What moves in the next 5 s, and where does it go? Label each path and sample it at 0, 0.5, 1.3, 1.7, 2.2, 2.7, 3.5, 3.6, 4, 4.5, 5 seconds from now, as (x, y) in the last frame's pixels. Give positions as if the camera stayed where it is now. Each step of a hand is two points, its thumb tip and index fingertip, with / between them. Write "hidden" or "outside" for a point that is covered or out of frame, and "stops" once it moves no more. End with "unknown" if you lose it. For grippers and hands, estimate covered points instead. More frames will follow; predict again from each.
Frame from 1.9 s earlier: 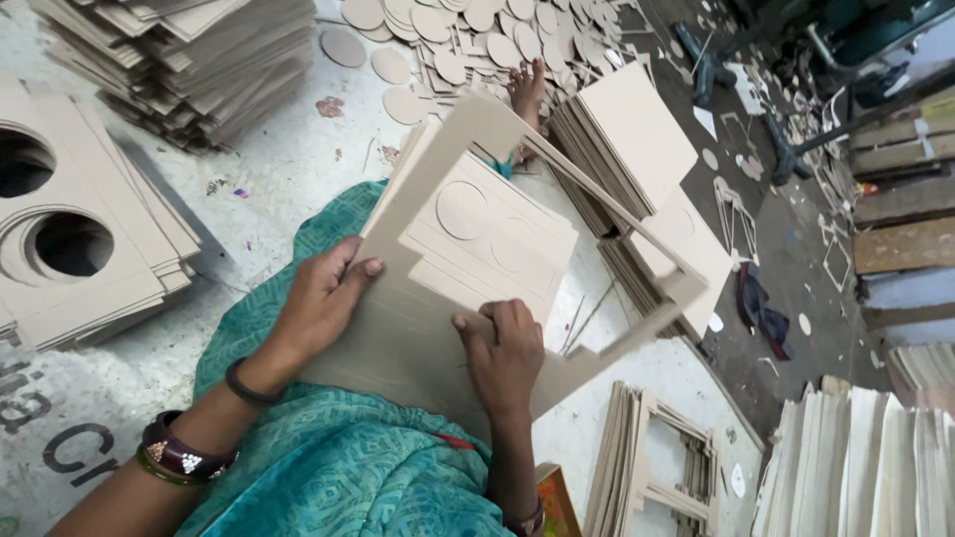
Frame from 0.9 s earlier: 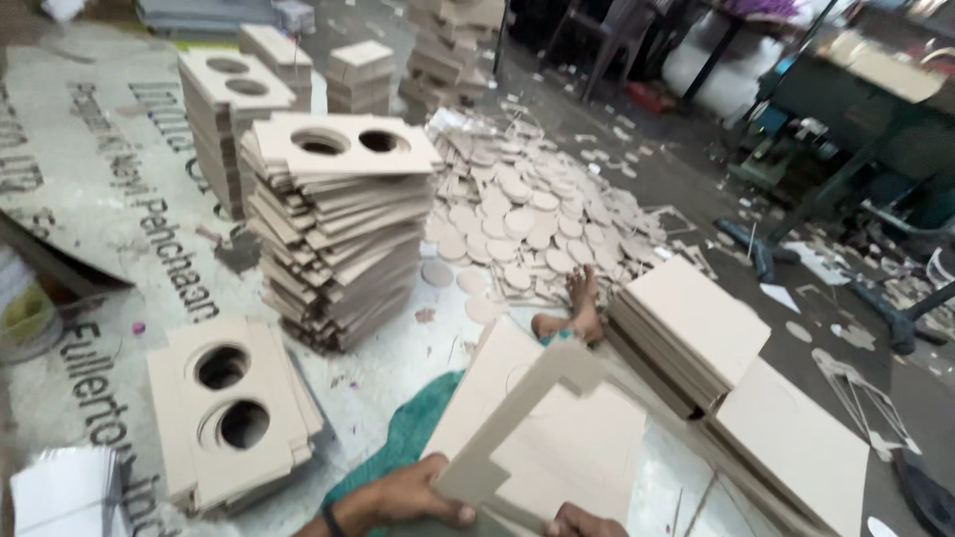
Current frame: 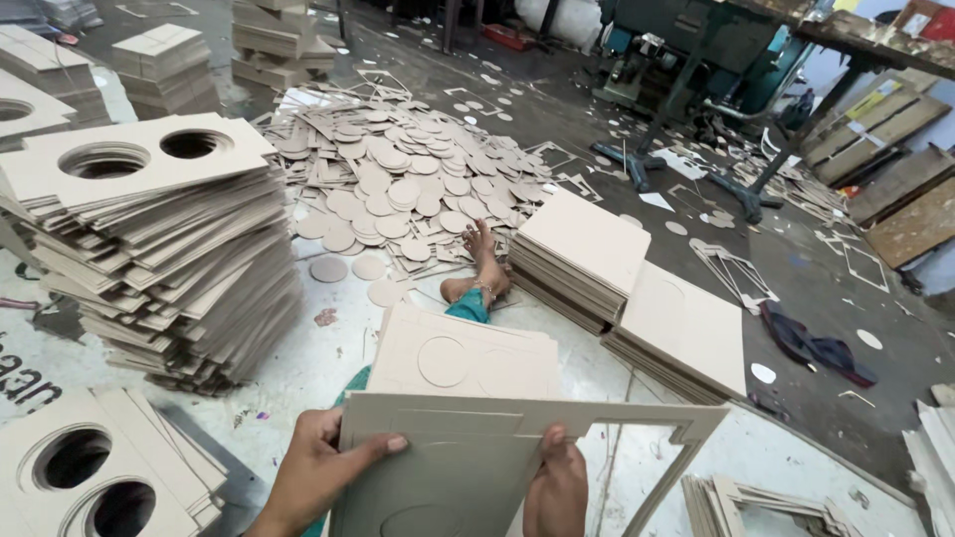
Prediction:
cardboard frame with two windows: (567, 462) (509, 483) (518, 474) (537, 475) (542, 464) (507, 458) (486, 436) (503, 435) (518, 425) (560, 435) (583, 435)
cardboard panel with two round holes: (440, 485) (422, 519) (425, 482) (449, 475) (441, 475) (431, 476) (454, 472) (446, 483) (529, 419) (550, 409) (496, 438)
round cardboard disc: hidden outside (417, 529) (440, 512) (432, 507) (425, 511) (439, 506) (430, 507) (494, 445) (509, 433) (466, 430)
left hand: (395, 441)/(393, 423) (367, 500)/(375, 456) (386, 441)/(404, 407) (425, 420)/(439, 386) (464, 338)/(463, 337) (458, 356)/(459, 349) (396, 471)/(402, 488) (384, 470)/(391, 485) (383, 435)/(401, 446) (431, 401)/(431, 389) (415, 386)/(416, 388)
right hand: (560, 431)/(529, 413) (538, 410)/(503, 408) (533, 404)/(509, 422) (483, 423)/(511, 394) (468, 424)/(505, 414) (468, 423)/(508, 417) (506, 441)/(533, 422) (497, 468)/(528, 453) (611, 415)/(630, 407) (637, 402)/(657, 387) (539, 472)/(560, 476)

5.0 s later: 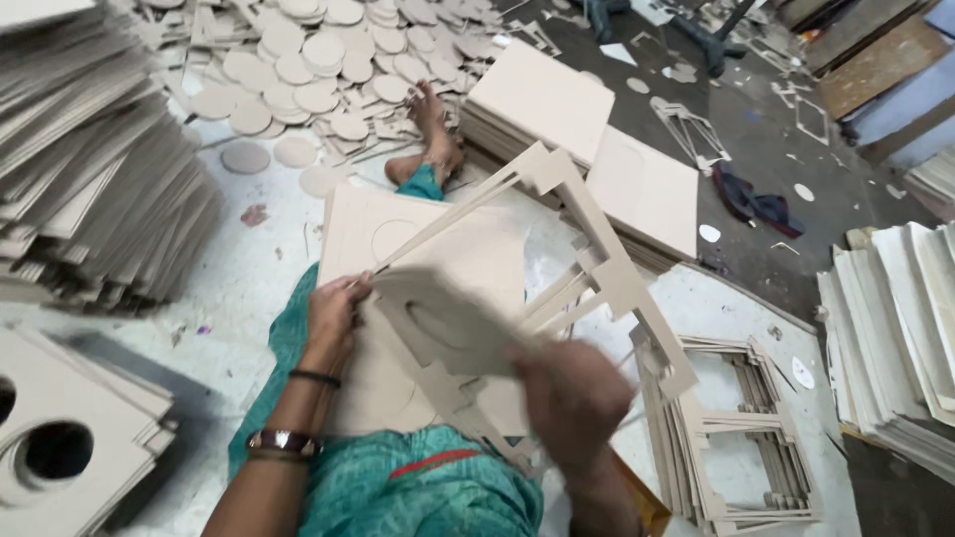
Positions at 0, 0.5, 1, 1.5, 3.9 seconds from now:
cardboard frame with two windows: (552, 306) (549, 313) (497, 376) (464, 373) (448, 290)
cardboard panel with two round holes: (470, 328) (488, 337) (501, 297) (512, 260) (674, 364)
round cardboard disc: (436, 324) (448, 346) (459, 332) (466, 282) (608, 410)
round cardboard disc: (558, 286) (543, 292) (531, 296) (553, 243) hidden
left hand: (373, 276)/(374, 277) (384, 284)/(386, 290) (366, 312)/(376, 308) (441, 376)/(431, 344) (381, 385)/(400, 398)
right hand: (519, 356)/(541, 358) (554, 354)/(581, 349) (554, 351)/(560, 323) (486, 314)/(506, 294) (673, 443)/(670, 429)

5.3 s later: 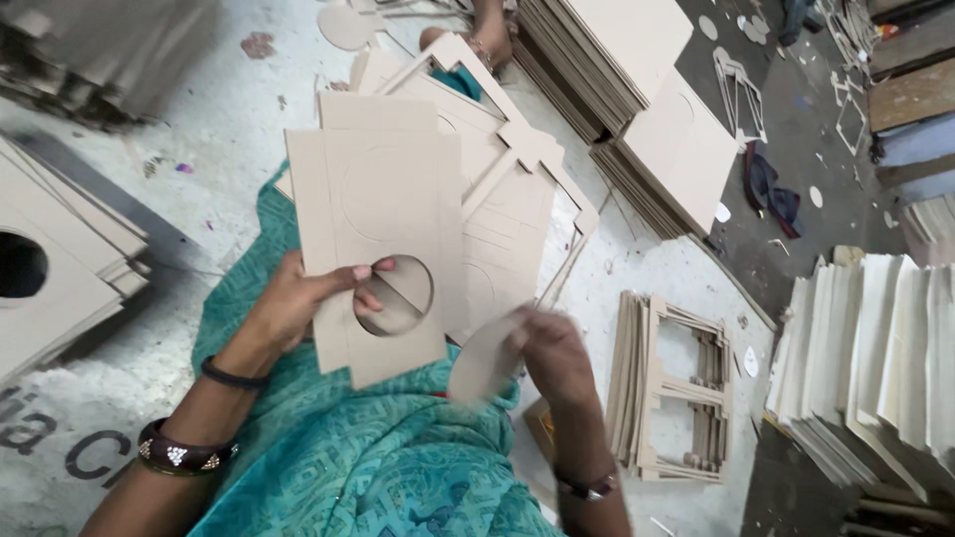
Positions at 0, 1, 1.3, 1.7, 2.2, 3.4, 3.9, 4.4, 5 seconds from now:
cardboard frame with two windows: (492, 176) (492, 176) (492, 176) (492, 176) (492, 176) (456, 210) (518, 220) (791, 382) (680, 396)
cardboard panel with two round holes: (380, 239) (411, 278) (449, 294) (394, 262) (360, 245) (40, 237) stops
round cardboard disc: (373, 186) (359, 257) (358, 255) (361, 242) (397, 98) hidden hidden hidden hidden
left hand: (364, 271)/(379, 263) (302, 244)/(313, 214) (303, 238)/(321, 202) (296, 190)/(320, 182) (280, 222)/(288, 203) outside unknown
right hand: (509, 338)/(496, 342) (415, 255)/(413, 225) (424, 258)/(401, 221) (347, 251)/(366, 251) (465, 120)/(434, 106) (401, 305)/(423, 267) (456, 300)/(489, 263) (682, 382)/(719, 380) (623, 385)/(645, 390)

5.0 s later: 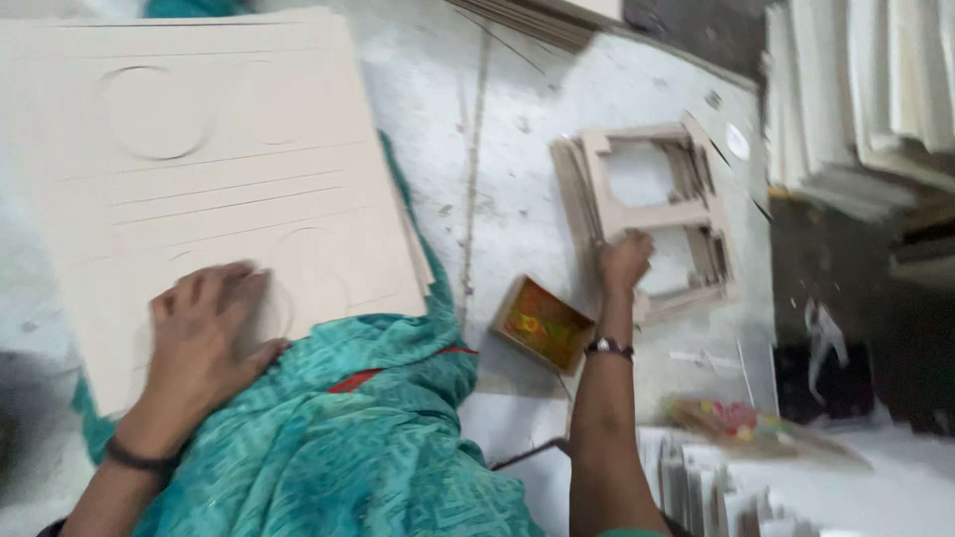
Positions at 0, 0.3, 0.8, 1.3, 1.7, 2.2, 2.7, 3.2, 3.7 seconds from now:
large die-cut cardboard sheet: (216, 201) (216, 201) (216, 201) (216, 201) (216, 201) (251, 199) (223, 176) (204, 206) (172, 226)
cardboard panel with two round holes: (209, 107) (209, 107) (209, 107) (209, 107) (209, 107) (227, 98) (208, 73) (200, 120) (192, 146)
round cardboard disc: (251, 310) (257, 297) (218, 287) (293, 323) hidden hidden hidden hidden hidden
round cardboard disc: (152, 112) (152, 112) (152, 112) (152, 112) (152, 112) (170, 102) (123, 76) (107, 142) (234, 347)
round cardboard disc: (276, 101) (276, 101) (276, 101) (276, 101) (276, 101) (279, 94) (281, 65) (285, 100) (271, 130)
left hand: (281, 349)/(261, 277) (293, 329)/(262, 255) (270, 297)/(197, 236) (290, 344)/(204, 248) (46, 319)/(6, 294) (141, 277)/(64, 254) (59, 257)/(11, 216) outside outside/(10, 165)
right hand: (600, 233)/(626, 227) (421, 243)/(431, 203) (334, 258)/(347, 234) (311, 315)/(293, 291) outside (393, 123)/(401, 113) (389, 108)/(388, 117) (410, 120)/(404, 107) (265, 187)/(282, 129)

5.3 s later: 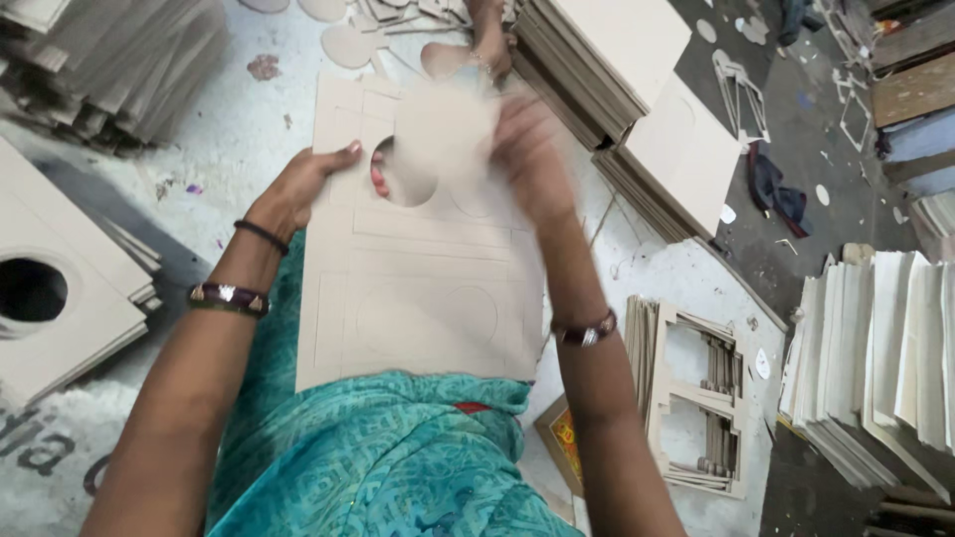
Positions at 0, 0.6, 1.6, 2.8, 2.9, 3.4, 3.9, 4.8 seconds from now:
large die-cut cardboard sheet: (422, 246) (418, 239) (424, 258) (447, 234) (447, 230) (420, 252) (409, 254) (385, 274)
cardboard panel with two round holes: (440, 176) (447, 174) (441, 198) (476, 174) (468, 169) (458, 196) (439, 208) (465, 260)
round cardboard disc: hidden (495, 181) (493, 220) (639, 282) hidden hidden hidden hidden
left hand: (361, 148)/(376, 160) (305, 133)/(303, 123) (490, 227)/(504, 201) (514, 137)/(529, 167) (508, 126)/(520, 166) (495, 151)/(489, 192) (474, 178)/(460, 196) (476, 299)/(508, 289)
right hand: (505, 155)/(504, 149) (591, 135)/(578, 127) (550, 256)/(554, 211) (638, 280)/(649, 259) (730, 324)/(760, 295) (685, 131)/(666, 127) (641, 158)/(615, 180) (575, 134)/(567, 179)

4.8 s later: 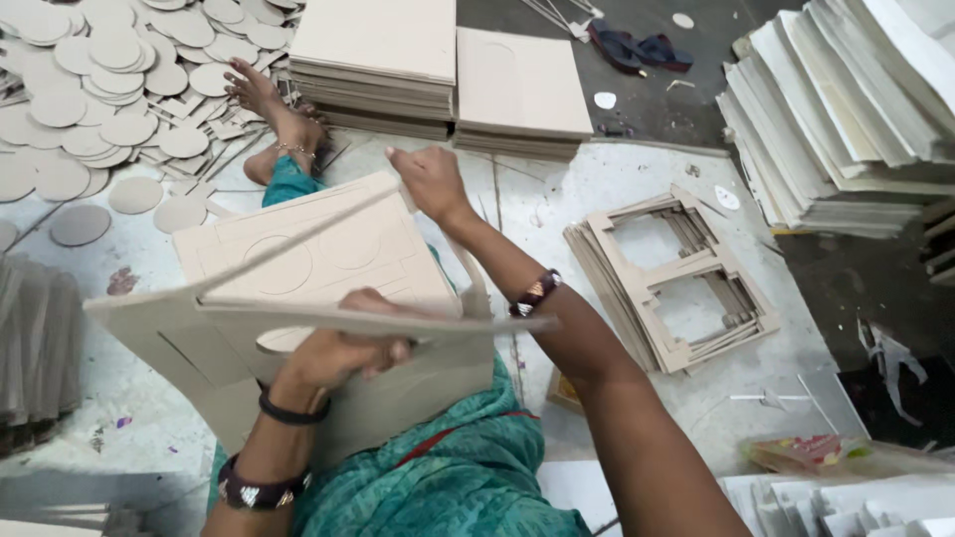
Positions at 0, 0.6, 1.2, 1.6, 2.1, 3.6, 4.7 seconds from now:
large die-cut cardboard sheet: (321, 373) (304, 347) (359, 335) (362, 325) (363, 322) (347, 317) (352, 293)
cardboard panel with two round holes: (358, 321) (297, 284) (339, 268) (357, 264) (344, 302) (231, 332) (91, 516)
left hand: (386, 346)/(409, 317) (319, 250)/(334, 260) (329, 236)/(358, 264) (351, 263)/(338, 247) (198, 199)/(184, 202) (153, 455)/(149, 447) (191, 493)/(230, 478)
right hand: (389, 146)/(417, 184) (456, 281)/(441, 290) (492, 242)/(489, 215) (450, 239)/(449, 239) (431, 341)/(428, 338) (474, 262)/(478, 231) (472, 283)/(468, 278)

